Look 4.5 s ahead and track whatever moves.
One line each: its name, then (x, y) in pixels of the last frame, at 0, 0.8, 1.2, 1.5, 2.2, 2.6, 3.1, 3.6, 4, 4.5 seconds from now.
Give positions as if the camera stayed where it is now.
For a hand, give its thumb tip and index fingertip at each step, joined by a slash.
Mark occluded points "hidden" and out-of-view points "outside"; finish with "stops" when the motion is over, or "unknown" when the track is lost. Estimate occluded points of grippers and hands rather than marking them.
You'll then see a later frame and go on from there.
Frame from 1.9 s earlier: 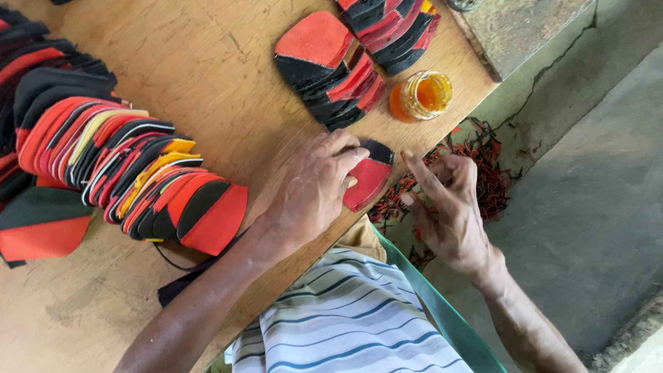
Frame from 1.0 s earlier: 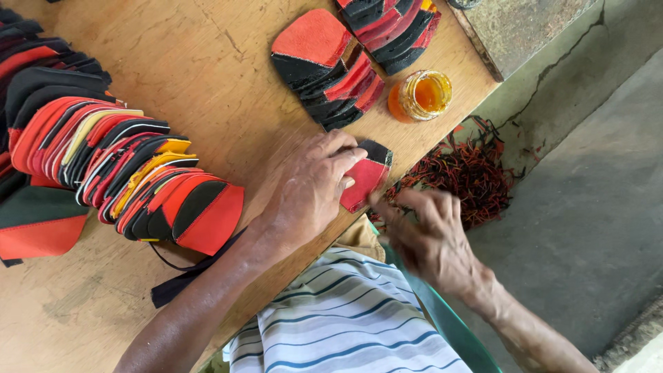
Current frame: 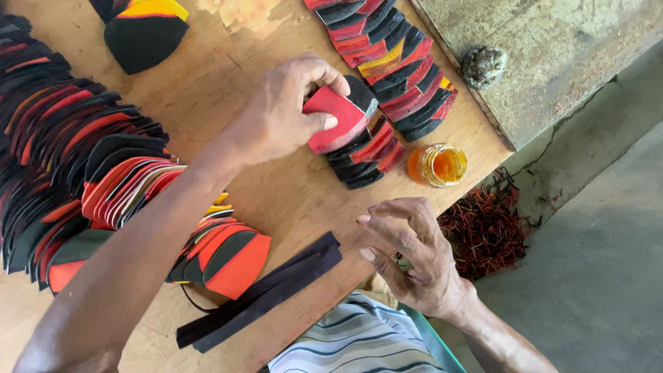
stack of multicolored leather pieces: (212, 243) (212, 243) (212, 243) (212, 243) (212, 243) (207, 243) (195, 237) (190, 237) (205, 242) (219, 234)
left hand: (329, 121)/(340, 95) (312, 124)/(316, 90) (255, 280)/(179, 202) (241, 284)/(181, 228) (209, 310)/(172, 287) (188, 299)/(173, 276) (205, 284)/(156, 255) (228, 267)/(151, 247) (214, 281)/(165, 230) (258, 259)/(177, 210)
right hand: (365, 252)/(364, 219) (361, 249)/(380, 195) (308, 267)/(312, 204) (279, 275)/(274, 203) (246, 253)/(228, 174) (256, 252)/(243, 176) (239, 239)/(218, 170) (243, 254)/(195, 181) (251, 252)/(208, 169) (249, 282)/(212, 185)

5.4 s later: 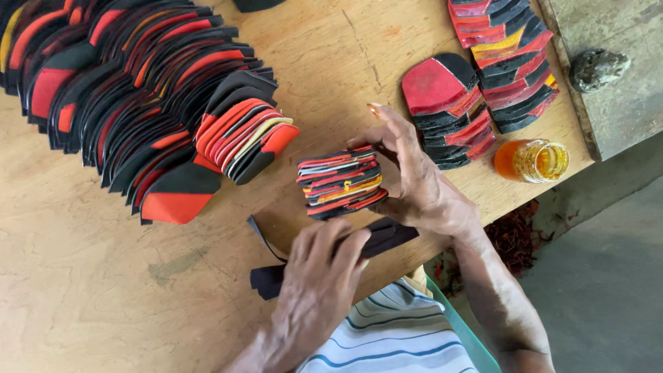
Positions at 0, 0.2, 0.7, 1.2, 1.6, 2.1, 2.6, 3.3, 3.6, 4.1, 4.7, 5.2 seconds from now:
stack of multicolored leather pieces: (340, 183) (345, 183) (352, 187) (365, 181) (364, 188) (385, 197) (444, 227) (440, 227) stops
black leather piece with orange-red end: hidden hidden hidden hidden hidden (396, 222) (447, 240) (444, 235) (446, 231) (446, 232) (455, 232) (452, 232)
glass jar of amber glue: (530, 161) (530, 161) (530, 161) (530, 161) (530, 161) (530, 161) (530, 161) (530, 161) (530, 161) (519, 169) stops
bunch of dark fabric strips: (334, 256) (333, 255) (265, 274) stops
left hand: (363, 266)/(363, 231) (340, 265)/(359, 237) (355, 281)/(305, 192) (362, 220)/(354, 154) (378, 214)/(349, 155) (398, 230)/(370, 160) (452, 251)/(429, 180) (453, 247)/(423, 189) (455, 240)/(455, 197) (456, 241)/(459, 201) (449, 288)/(477, 209) (449, 247)/(473, 213)
right hand: (359, 206)/(381, 110) (362, 205)/(383, 117) (356, 221)/(402, 162) (392, 231)/(475, 172) (367, 224)/(420, 125) (401, 219)/(467, 125) (457, 229)/(517, 145) (480, 240)/(519, 198) (505, 228)/(617, 204) (510, 201)/(618, 154) (534, 211)/(550, 173) (554, 231)/(576, 206)

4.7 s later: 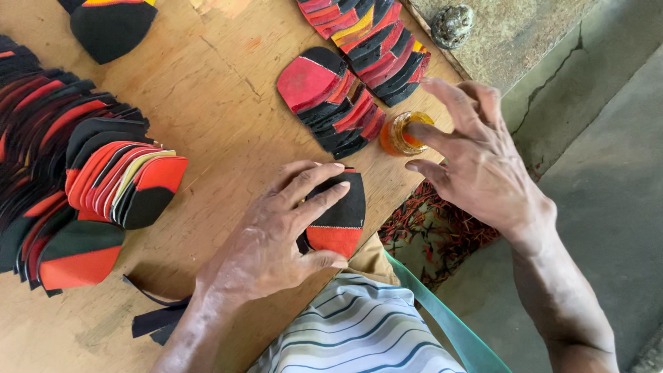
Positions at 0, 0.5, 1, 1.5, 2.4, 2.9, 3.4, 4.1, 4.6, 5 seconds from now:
black leather piece with orange-red end: (335, 213) (333, 214) (332, 208) (332, 210) (329, 209) (327, 206) (327, 205) (323, 205) (322, 208) (326, 210)
left hand: (345, 267)/(345, 186) (337, 229)/(345, 190) (330, 219)/(336, 184) (330, 220)/(336, 184) (328, 217)/(332, 183) (326, 214)/(330, 181) (326, 216)/(330, 182) (323, 216)/(328, 180) (323, 218)/(327, 181) (321, 220)/(316, 175)
right hand: (414, 170)/(408, 132) (433, 183)/(434, 155) (396, 262)/(383, 172) (382, 241)/(362, 165) (378, 267)/(353, 234) (384, 258)/(349, 230) (403, 203)/(366, 169) (403, 192)/(361, 167) (394, 214)/(352, 198) (381, 245)/(357, 232)

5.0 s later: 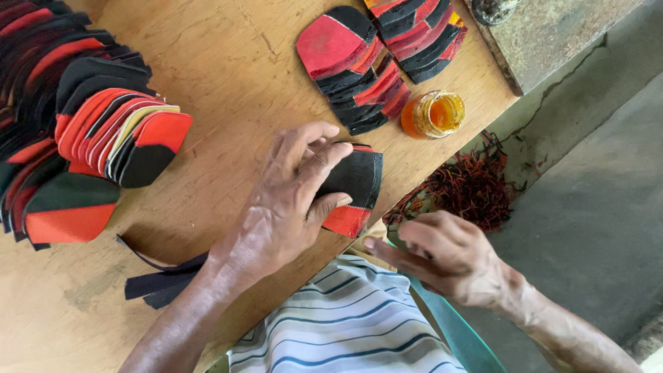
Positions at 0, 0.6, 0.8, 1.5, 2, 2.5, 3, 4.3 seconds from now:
black leather piece with orange-red end: (349, 193) (340, 99) (346, 39) (333, 33) stops
left hand: (341, 203)/(343, 153) (327, 109)/(329, 48) (346, 32)/outside (338, 33)/outside (349, 142)/(364, 120) (342, 204)/(359, 170) (340, 203)/(358, 167) (334, 199)/(355, 165)
right hand: (400, 236)/(380, 220) (424, 192)/(439, 141) (453, 181)/(472, 133) (463, 176)/(471, 128) (465, 162)/(466, 124) (459, 211)/(497, 163) (393, 230)/(384, 150) (399, 257)/(359, 230)

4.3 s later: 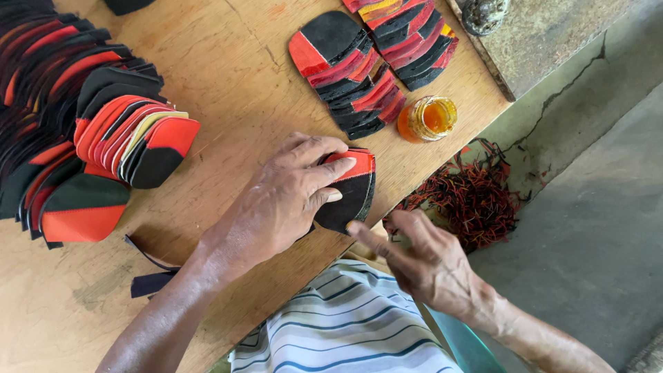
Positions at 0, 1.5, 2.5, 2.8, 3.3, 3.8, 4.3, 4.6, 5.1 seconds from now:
black leather piece with coral-red band: (345, 192) (344, 201) (329, 22) (329, 27) (321, 23) stops
half red, half black leather piece: hidden (353, 175) (353, 175) (353, 175) (353, 175) (353, 175) (352, 186) (350, 185) (346, 187)
left hand: (331, 197)/(350, 163) (321, 200)/(336, 188) (328, 25)/outside (327, 30)/(322, 0) (321, 16)/outside (351, 218)/(362, 158) (349, 234)/(358, 164) (347, 207)/(353, 162) (345, 207)/(350, 163)
right hand: (397, 254)/(357, 227) (416, 221)/(399, 181) (446, 142)/(486, 62) (454, 129)/(504, 50) (453, 147)/(454, 102) (453, 159)/(452, 122) (407, 224)/(407, 156) (392, 221)/(379, 147) (395, 235)/(378, 170)

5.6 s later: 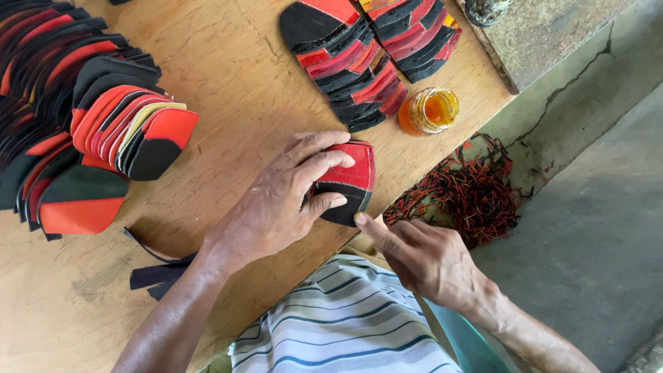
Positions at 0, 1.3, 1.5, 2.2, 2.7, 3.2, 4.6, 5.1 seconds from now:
half red, half black leather piece: (345, 184) (347, 182) (345, 182) (346, 185) (350, 191) (359, 160) (326, 4) outside
left hand: (342, 203)/(346, 161) (340, 199)/(349, 162) (336, 195)/(350, 160) (340, 197)/(345, 133) (339, 201)/(348, 169) (340, 159)/(369, 112) (314, 17)/outside outside
right hand: (386, 253)/(365, 214) (416, 182)/(374, 145) (414, 207)/(377, 187) (401, 226)/(366, 195) (424, 166)/(434, 122) (408, 164)/(411, 96) (453, 135)/(462, 73) (457, 145)/(455, 93)

